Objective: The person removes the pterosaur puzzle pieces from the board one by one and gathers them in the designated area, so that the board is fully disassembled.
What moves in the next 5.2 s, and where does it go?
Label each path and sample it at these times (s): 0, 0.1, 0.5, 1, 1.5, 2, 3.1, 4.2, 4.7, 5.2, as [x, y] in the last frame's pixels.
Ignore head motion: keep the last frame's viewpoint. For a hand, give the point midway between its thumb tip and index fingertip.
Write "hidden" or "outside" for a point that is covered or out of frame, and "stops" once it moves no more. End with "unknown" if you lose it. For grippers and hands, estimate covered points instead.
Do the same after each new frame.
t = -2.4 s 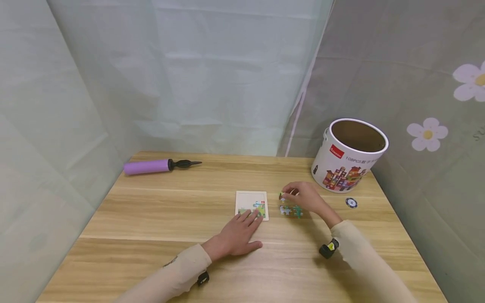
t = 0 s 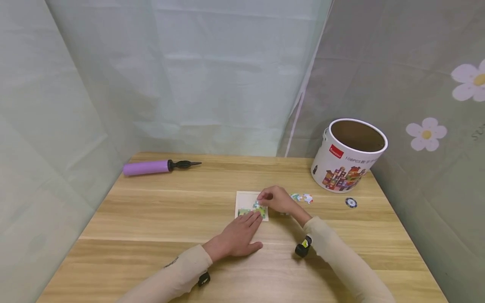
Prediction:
light blue and white puzzle piece: [258, 205] [259, 205] [266, 202] [289, 205] [310, 210] stops
right hand: [249, 203] [249, 202] [258, 197] [282, 200] [302, 206] [304, 208] [279, 198] [236, 205] [234, 210] [234, 212]

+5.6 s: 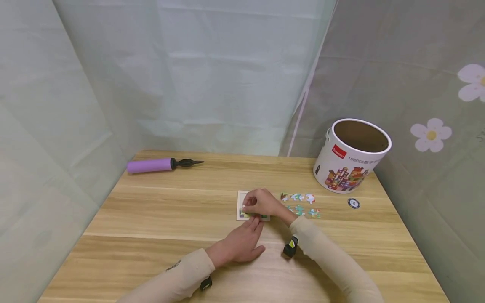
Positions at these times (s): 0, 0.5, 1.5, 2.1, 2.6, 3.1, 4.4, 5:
green puzzle piece with dark purple corner: [244, 213] [247, 209] [284, 211] [289, 225] stops
right hand: [236, 209] [238, 203] [275, 206] [282, 220] [280, 223] [281, 221] [249, 205] [242, 211]

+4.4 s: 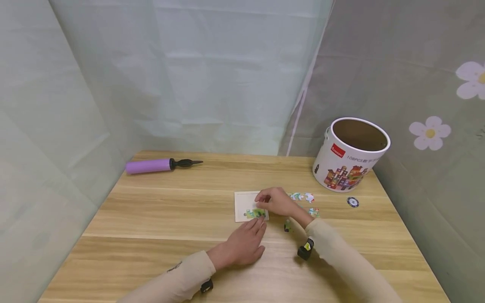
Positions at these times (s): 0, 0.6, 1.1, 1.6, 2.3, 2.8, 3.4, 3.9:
light green edge puzzle piece: [251, 214] [252, 214] [251, 214] [252, 211] [276, 209] [297, 218] [302, 227] [302, 228]
right hand: [248, 205] [241, 211] [241, 213] [243, 207] [267, 205] [289, 215] [293, 224] [293, 225]

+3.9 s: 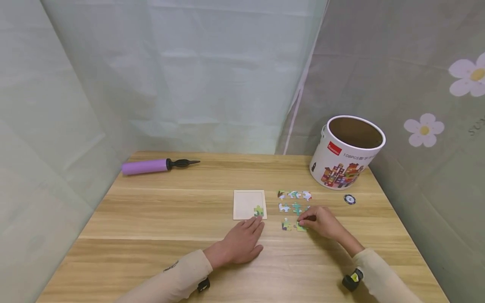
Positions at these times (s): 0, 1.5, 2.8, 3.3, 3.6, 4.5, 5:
green and yellow corner puzzle piece: [259, 210] [259, 212] [259, 212] [265, 208] [272, 209] [302, 217] [314, 224]
right hand: [291, 223] [249, 207] [249, 207] [256, 202] [263, 202] [294, 211] [306, 218]

